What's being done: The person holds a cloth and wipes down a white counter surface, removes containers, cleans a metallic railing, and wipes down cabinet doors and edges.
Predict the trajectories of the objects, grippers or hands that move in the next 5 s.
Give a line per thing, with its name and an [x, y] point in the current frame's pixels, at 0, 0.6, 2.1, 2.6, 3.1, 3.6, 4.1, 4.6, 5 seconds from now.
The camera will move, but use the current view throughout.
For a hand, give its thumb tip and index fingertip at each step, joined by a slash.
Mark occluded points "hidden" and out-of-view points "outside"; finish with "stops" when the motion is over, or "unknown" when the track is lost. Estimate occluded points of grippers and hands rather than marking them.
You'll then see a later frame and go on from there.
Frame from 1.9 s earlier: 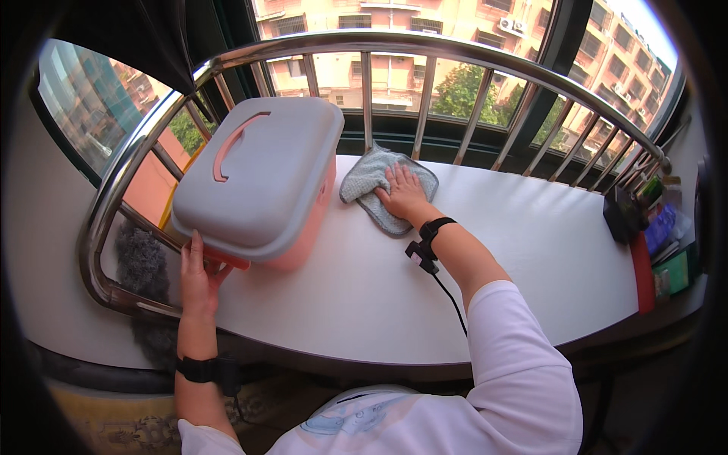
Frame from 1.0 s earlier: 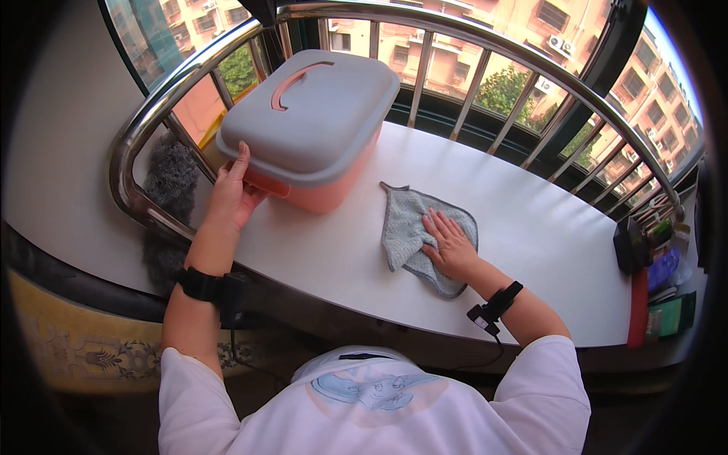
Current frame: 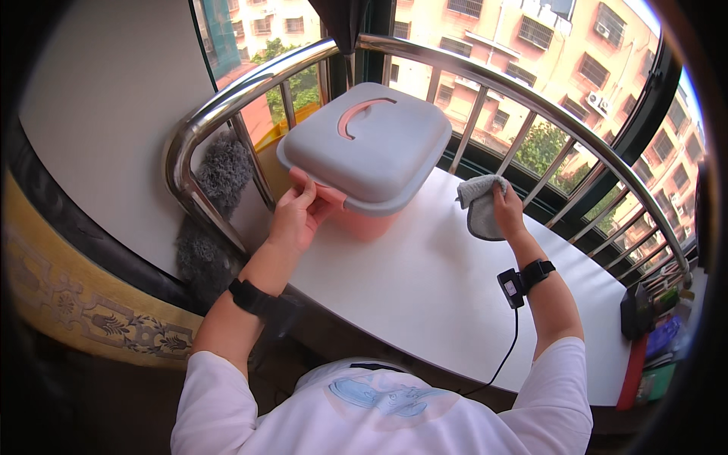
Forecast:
grey-blue cleaning cloth: [483, 205] [452, 144] [572, 354] [565, 384] [591, 366] [590, 301] [505, 247] [435, 189] [395, 190]
pink storage box with grey lid: [366, 154] [367, 160] [557, 270] [583, 300] [621, 326] [618, 314] stops
left hand: [304, 183]/[318, 184] [314, 188]/[323, 182] [519, 208]/[498, 190] [560, 292]/[551, 268] [572, 348]/[570, 327] [427, 286]/[427, 271] [310, 264]/[305, 246] [313, 275]/[308, 253] [316, 277]/[310, 254]
right hand: [485, 175]/[484, 174] [433, 106]/[427, 120] [550, 342]/[592, 321] [558, 370]/[605, 362] [591, 353]/[621, 338] [626, 277]/[615, 268] [501, 234]/[513, 227] [410, 199]/[418, 181] unknown

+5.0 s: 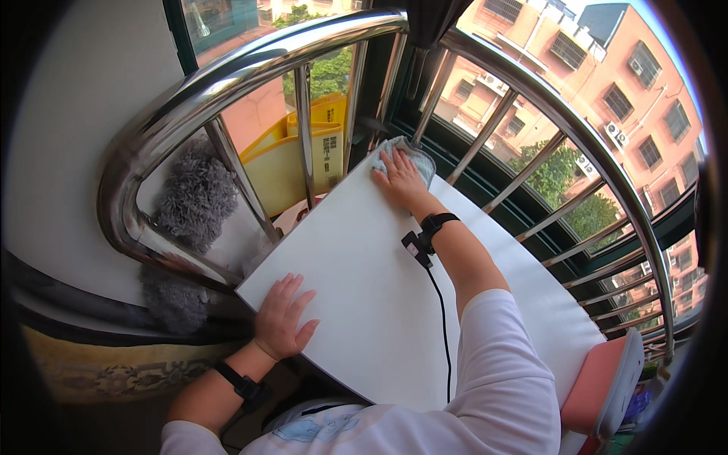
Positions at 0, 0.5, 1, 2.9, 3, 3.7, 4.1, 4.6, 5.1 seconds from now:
grey-blue cleaning cloth: [428, 213] [362, 204] [342, 313] [406, 27] [403, 30] [327, 69] [311, 127] [268, 153] [589, 110]
left hand: [320, 318]/[315, 290] [320, 315]/[310, 283] [236, 336]/[217, 289] [137, 256]/[118, 206] [136, 257]/[116, 207] [130, 240]/[110, 195] [130, 237]/[110, 189] [133, 239]/[111, 190] [126, 241]/[107, 196]

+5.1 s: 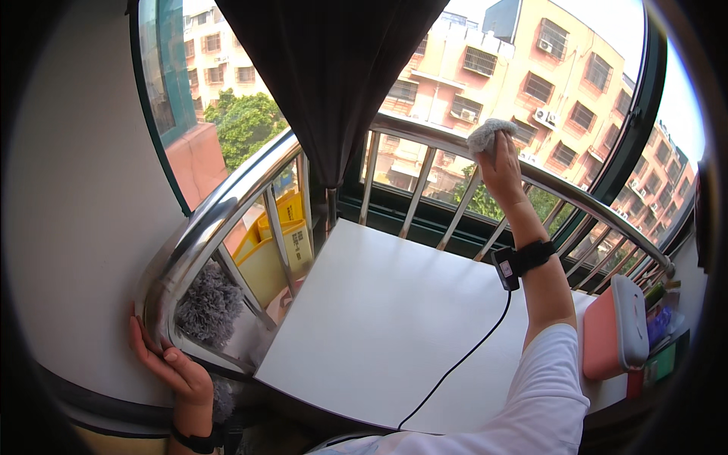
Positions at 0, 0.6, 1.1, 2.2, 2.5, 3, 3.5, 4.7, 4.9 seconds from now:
grey-blue cleaning cloth: [489, 136] [458, 131] [433, 128] hidden [684, 190] [593, 205] [589, 210] [498, 170] [549, 187]
right hand: [474, 153]/[489, 131] [341, 124]/[343, 108] [434, 132]/[448, 135] unknown

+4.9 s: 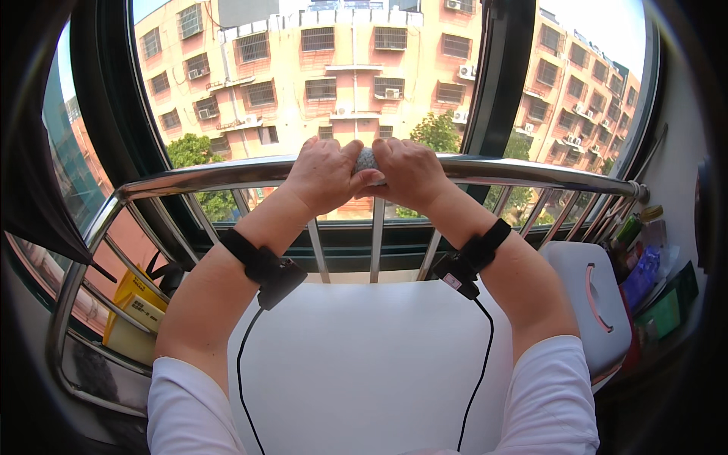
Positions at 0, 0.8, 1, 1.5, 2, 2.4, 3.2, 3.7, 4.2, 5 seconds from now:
grey-blue cleaning cloth: [366, 163] [396, 163] [441, 165] [524, 168] [417, 169] [331, 169] [205, 181] [455, 166] [430, 161] [458, 167]
left hand: [385, 178]/[362, 154] [402, 183]/[384, 150] [451, 179]/[441, 146] [518, 188]/[515, 156] [402, 187]/[399, 154] [341, 198]/[333, 155] [213, 203]/[200, 162] [428, 192]/[423, 148] [419, 185]/[419, 143] [447, 185]/[437, 145]
right hand: [370, 189]/[392, 158] [395, 187]/[408, 155] [447, 185]/[457, 154] [514, 195]/[526, 160] [405, 197]/[420, 157] [349, 191]/[349, 149] [220, 190]/[218, 156] [446, 187]/[449, 149] [437, 178]/[439, 141] [549, 242]/[542, 197]

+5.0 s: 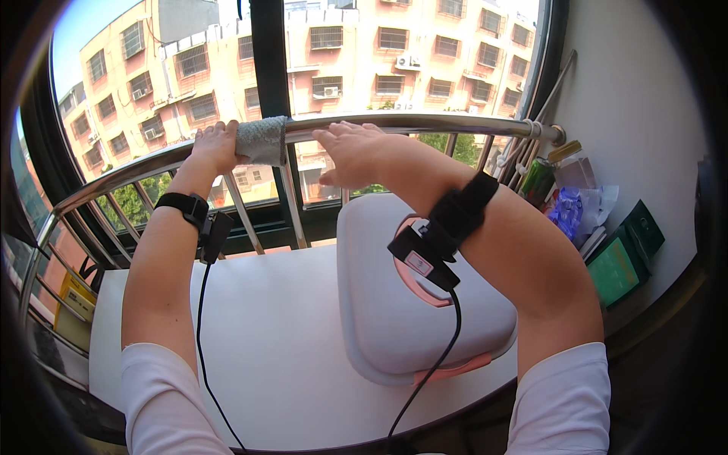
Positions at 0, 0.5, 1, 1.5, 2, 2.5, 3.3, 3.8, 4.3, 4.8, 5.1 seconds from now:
grey-blue cleaning cloth: [260, 141] [343, 129] [344, 130] [353, 130] [477, 130] [476, 129] [490, 125] [469, 119] [407, 131] [458, 220] [388, 213]
pink storage box with grey lid: [423, 290] [423, 290] [423, 290] [423, 290] [423, 290] [423, 290] [423, 290] [423, 290] [423, 290] [412, 292] [340, 303]
left hand: [247, 160]/[237, 127] [325, 149]/[314, 115] [322, 154]/[314, 117] [359, 151]/[356, 113] [462, 142]/[465, 111] [404, 129]/[369, 112] [406, 130]/[369, 117] [403, 130]/[368, 120] [386, 130]/[368, 112] [382, 291]/[342, 244] [338, 366]/[283, 298]
right hand: [319, 194]/[317, 148] [476, 234]/[462, 194] [359, 153]/[350, 105] [368, 147]/[372, 115] [499, 147]/[500, 121] [479, 148]/[478, 118] [488, 141]/[489, 118] [471, 133]/[475, 114] [425, 145]/[417, 115] [451, 238]/[446, 231] [366, 236]/[368, 232]

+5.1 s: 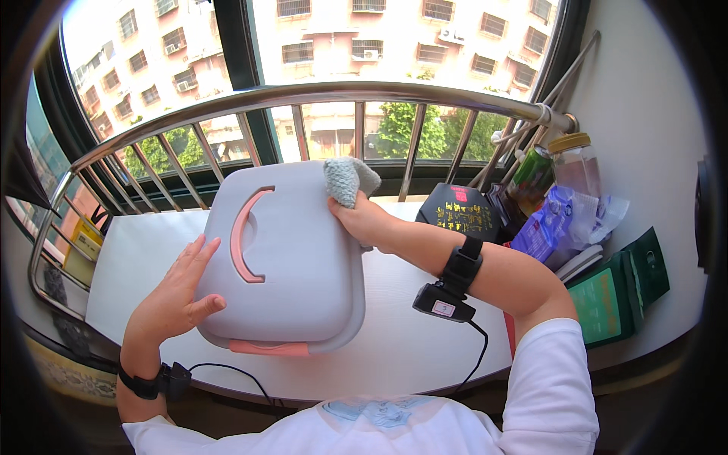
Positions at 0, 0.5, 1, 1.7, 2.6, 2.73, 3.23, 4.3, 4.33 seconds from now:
grey-blue cleaning cloth: [348, 180] [401, 171] [418, 139] [416, 165] [465, 139] [465, 155] [470, 128] [369, 183] [369, 180]
pink storage box with grey lid: [281, 258] [169, 244] stops
left hand: [235, 307]/[219, 244] [305, 326]/[279, 256] [399, 225]/[390, 196] [372, 142]/[356, 121] [366, 88]/[356, 72] [364, 88]/[354, 73] [370, 87]/[358, 71] [362, 191]/[361, 190] [362, 188]/[361, 185]
right hand: [317, 200]/[331, 196] [410, 167]/[422, 149] [417, 117]/[433, 113] [410, 132]/[433, 132] [464, 126]/[473, 125] [450, 162]/[460, 160] [477, 121]/[484, 121] [354, 183]/[362, 178] [354, 179]/[362, 173]

